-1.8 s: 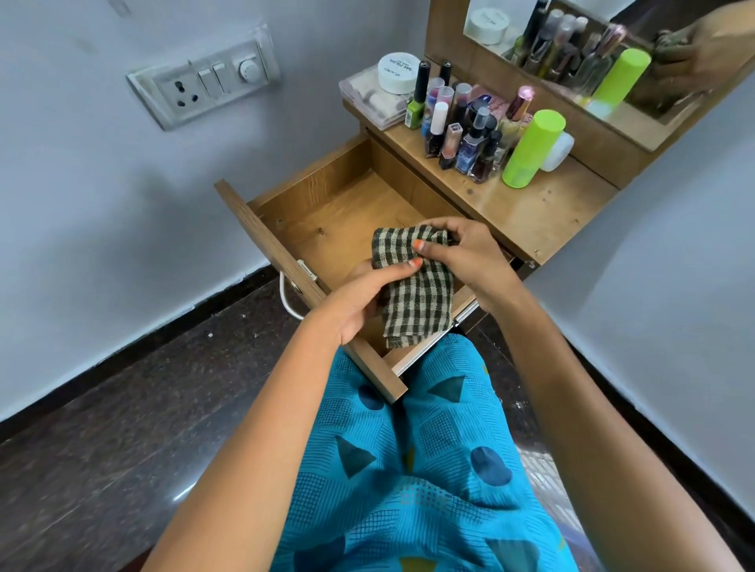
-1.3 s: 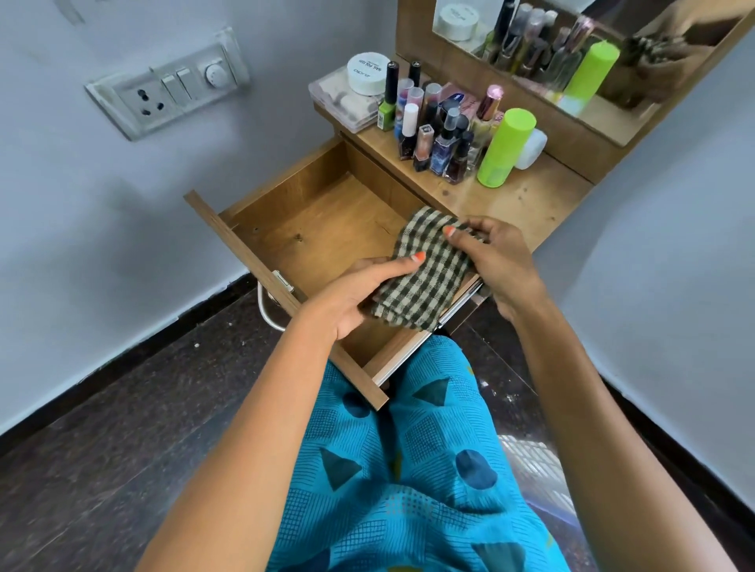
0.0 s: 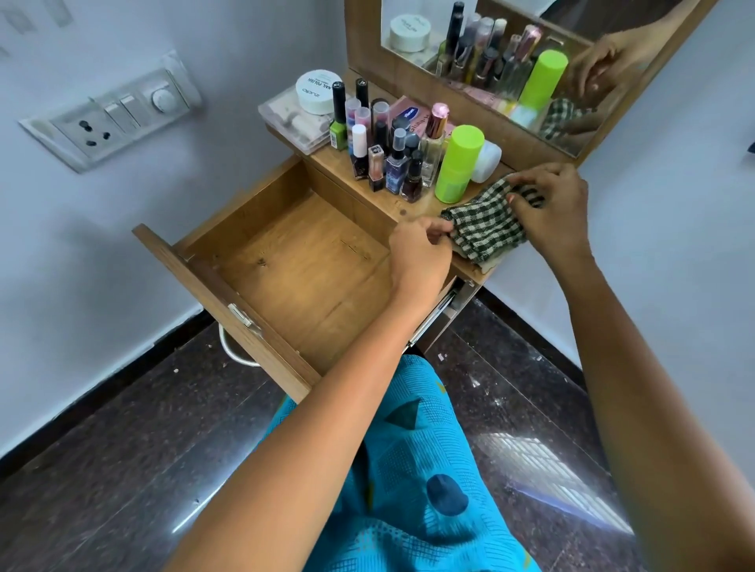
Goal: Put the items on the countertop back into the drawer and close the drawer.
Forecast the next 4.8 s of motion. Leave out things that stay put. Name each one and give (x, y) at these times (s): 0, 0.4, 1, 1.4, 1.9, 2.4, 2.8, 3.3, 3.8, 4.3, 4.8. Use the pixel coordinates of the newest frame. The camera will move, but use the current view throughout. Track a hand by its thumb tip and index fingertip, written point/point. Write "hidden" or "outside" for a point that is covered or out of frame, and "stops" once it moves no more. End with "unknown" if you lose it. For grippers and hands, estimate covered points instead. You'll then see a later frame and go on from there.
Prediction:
lime green bottle: (459, 164) (459, 164) (462, 161) (466, 162) (472, 159) (475, 154) (411, 233) (393, 279) (414, 275) (422, 271) (423, 270)
clear perfume bottle with metallic pink cap: (433, 142) (433, 142) (443, 127) (449, 124) (453, 108) (456, 93) (383, 190) (367, 258) (388, 260) (396, 259) (404, 260)
left hand: (443, 235)/(451, 218) (429, 127)/(409, 84) (431, 124)/(428, 112) (432, 118)/(440, 108) (458, 108)/(448, 90) (467, 98)/(456, 88) (399, 203)/(391, 192) (381, 263)/(368, 239) (401, 269)/(388, 251) (402, 269)/(398, 253) (398, 271)/(404, 264)
right hand: (509, 193)/(510, 175) (447, 172)/(486, 126) (445, 169)/(473, 131) (452, 171)/(478, 133) (455, 167)/(486, 128) (451, 163)/(493, 109) (395, 244)/(420, 192) (387, 290)/(405, 254) (416, 289)/(430, 270) (415, 280)/(440, 270) (421, 275)/(443, 268)

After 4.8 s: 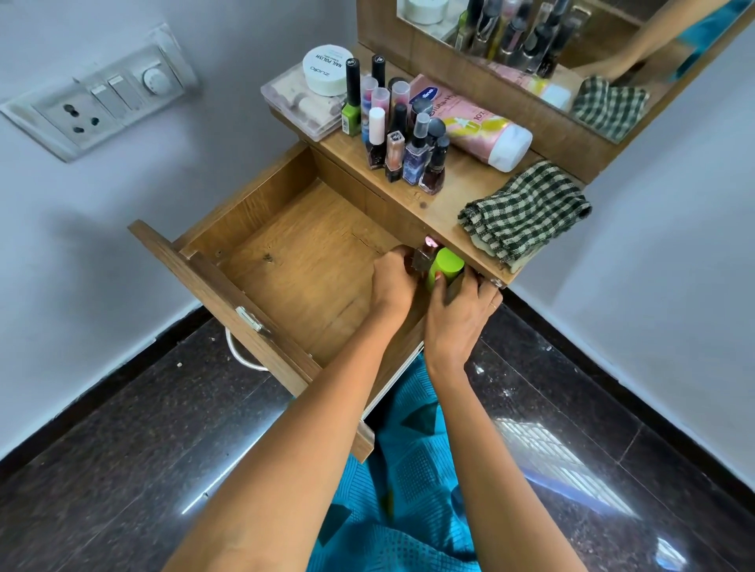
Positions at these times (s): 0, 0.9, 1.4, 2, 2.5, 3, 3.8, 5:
blue nail polish with silver cap: (416, 153) (416, 153) (416, 153) (426, 148) (415, 246) (417, 282) stops
dark maroon nail polish with black cap: (434, 169) (434, 169) (434, 169) (438, 179) (424, 256) (429, 295) stops
left hand: (415, 267)/(421, 259) (381, 259)/(388, 237) (416, 131)/(421, 79) (426, 142)/(433, 120) (414, 224)/(422, 201) (414, 277)/(420, 259) (415, 286)/(423, 265) (361, 153)/(361, 111)
right hand: (441, 272)/(463, 264) (434, 280)/(436, 268) (438, 154)/(453, 120) (438, 154)/(444, 129) (430, 244)/(432, 221) (438, 294)/(431, 279) (443, 293)/(444, 277) (410, 182)/(403, 151)

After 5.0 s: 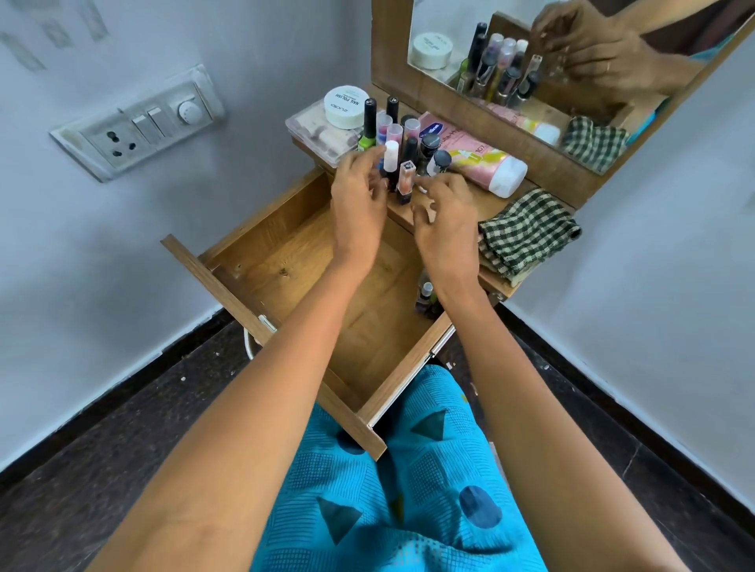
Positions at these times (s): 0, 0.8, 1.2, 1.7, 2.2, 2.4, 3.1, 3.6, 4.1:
dark nail polish with white cap: (390, 165) (392, 177) (389, 226) (405, 256) (416, 260) stops
peach lipstick with black base: (406, 182) (405, 191) (405, 241) (413, 279) hidden hidden hidden hidden hidden
blue lip balm tube: (383, 130) (383, 130) (383, 130) (383, 130) (383, 130) (383, 130) (383, 130) (383, 130) (382, 149)
left hand: (379, 179)/(379, 143) (389, 170)/(388, 160) (387, 217)/(388, 198) (408, 250)/(406, 238) (414, 256)/(412, 246) (415, 253)/(413, 245) (410, 271)/(420, 260) (372, 152)/(378, 127) (381, 128)/(391, 112)
right hand: (422, 205)/(415, 178) (416, 182)/(412, 160) (420, 234)/(408, 217) (425, 287)/(416, 274) (430, 304)/(422, 295) (433, 293)/(422, 294) (421, 300)/(421, 283) (408, 156)/(406, 145) (401, 124)/(399, 118)

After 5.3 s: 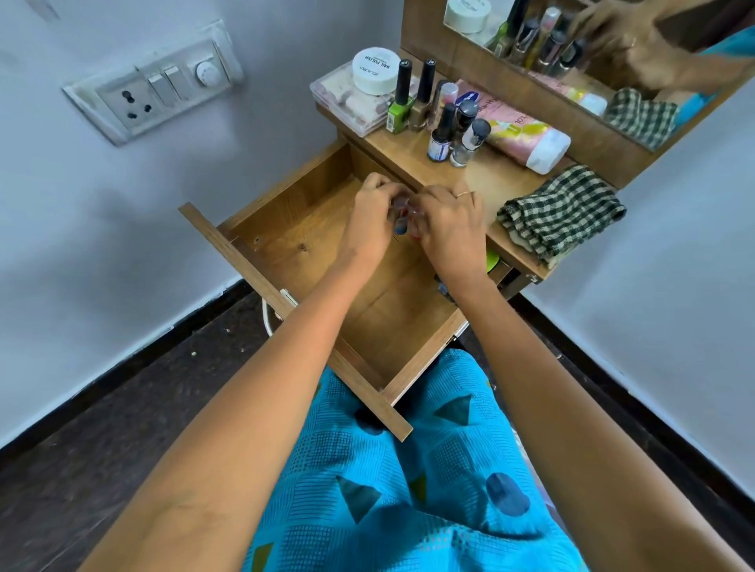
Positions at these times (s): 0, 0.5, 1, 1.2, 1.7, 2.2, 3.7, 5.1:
blue lip balm tube: (401, 217) (415, 225) (416, 222) (419, 223) stops
red lip balm tube: (414, 221) (423, 225) (424, 222) (428, 222) (432, 226) stops
gold nail polish with tall black cap: (421, 99) (421, 99) (421, 99) (421, 99) (421, 99) (421, 99) (409, 88) (399, 207)
yellow lip balm tube with pink cap: (444, 105) (444, 105) (444, 105) (444, 105) (444, 105) (443, 98) (430, 100) (409, 213)
left hand: (393, 204)/(408, 189) (411, 213)/(421, 201) (414, 215)/(423, 210) (419, 223)/(427, 217) (399, 208)/(415, 196) (412, 73)/(422, 44) (411, 34)/(420, 16) (393, 199)/(405, 190)
right hand: (422, 213)/(419, 212) (437, 237)/(428, 251) (435, 265)/(435, 252) (444, 249)/(447, 225) (432, 244)/(433, 236) (455, 73)/(462, 64) (441, 53)/(449, 46) (421, 234)/(413, 244)

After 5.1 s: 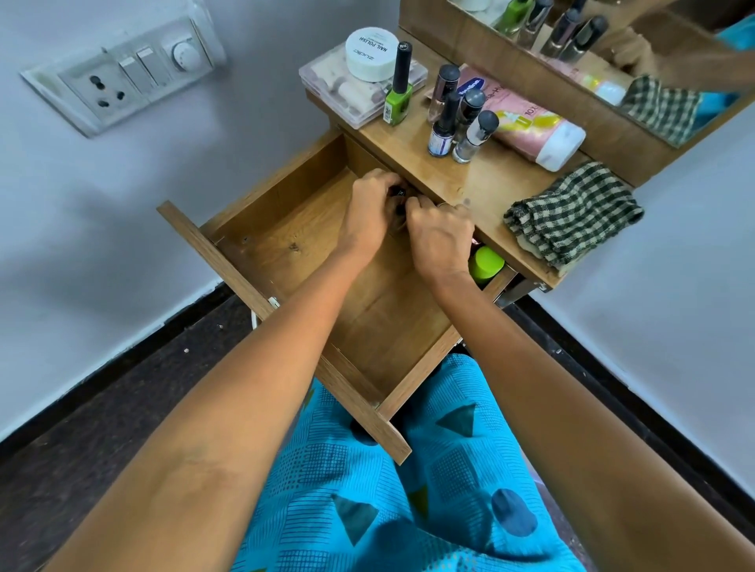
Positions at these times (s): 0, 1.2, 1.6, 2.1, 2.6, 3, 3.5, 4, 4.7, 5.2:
green nail polish with black cap: (398, 91) (398, 91) (404, 81) (407, 74) (388, 132) (392, 213) (398, 229) stops
mauve nail polish with dark cap: (442, 94) (442, 94) (437, 92) (431, 89) (413, 125) (411, 212) (413, 236) (412, 235) (413, 230) (418, 237)
clear plastic box: (353, 86) (353, 86) (353, 86) (353, 86) (353, 86) (353, 86) (353, 86) (353, 86) (353, 86) (332, 38)
left hand: (392, 197)/(404, 187) (389, 137)/(392, 130) (402, 51)/(404, 17) (406, 57)/(416, 43) (392, 93)/(390, 69) (393, 189)/(401, 171) (395, 220)/(402, 213) (400, 219)/(406, 208) (391, 201)/(403, 188) (339, 83)/(320, 93)
right hand: (421, 236)/(413, 247) (427, 136)/(422, 127) (456, 59)/(459, 50) (462, 58)/(444, 56) (415, 99)/(418, 84) (416, 200)/(418, 186) (423, 228)/(420, 215) (426, 239)/(421, 231) (427, 225)/(417, 213) (373, 81)/(383, 50)

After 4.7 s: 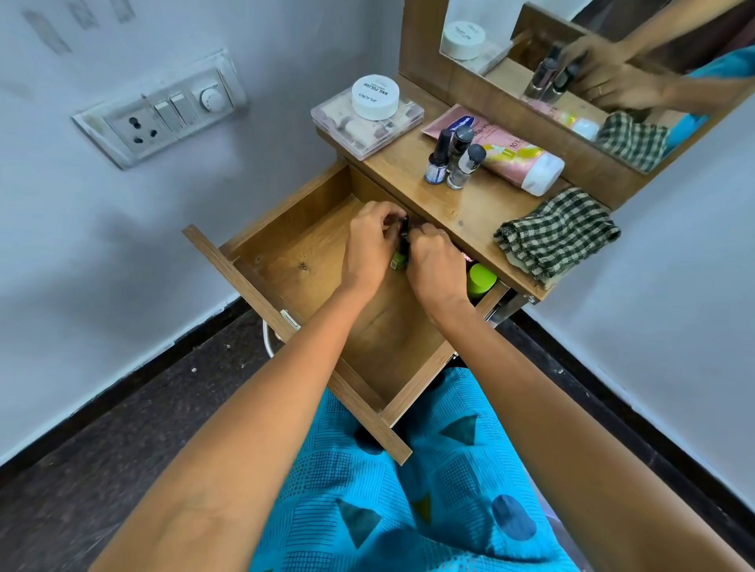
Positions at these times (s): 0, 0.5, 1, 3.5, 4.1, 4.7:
clear plastic box: (366, 121) (343, 100) (339, 103) (336, 225) (341, 221) (341, 239)
round white jar: (375, 97) (375, 97) (373, 96) (337, 249) (341, 235) (343, 202)
left hand: (391, 224)/(402, 212) (345, 123)/(328, 131) (339, 116)/(325, 122) (308, 248)/(305, 249) (307, 242)/(311, 239) (332, 212)/(328, 207)
right hand: (424, 245)/(415, 234) (374, 121)/(383, 95) (351, 105)/(396, 75) (322, 262)/(348, 228) (323, 248)/(357, 214) (358, 215)/(357, 201)

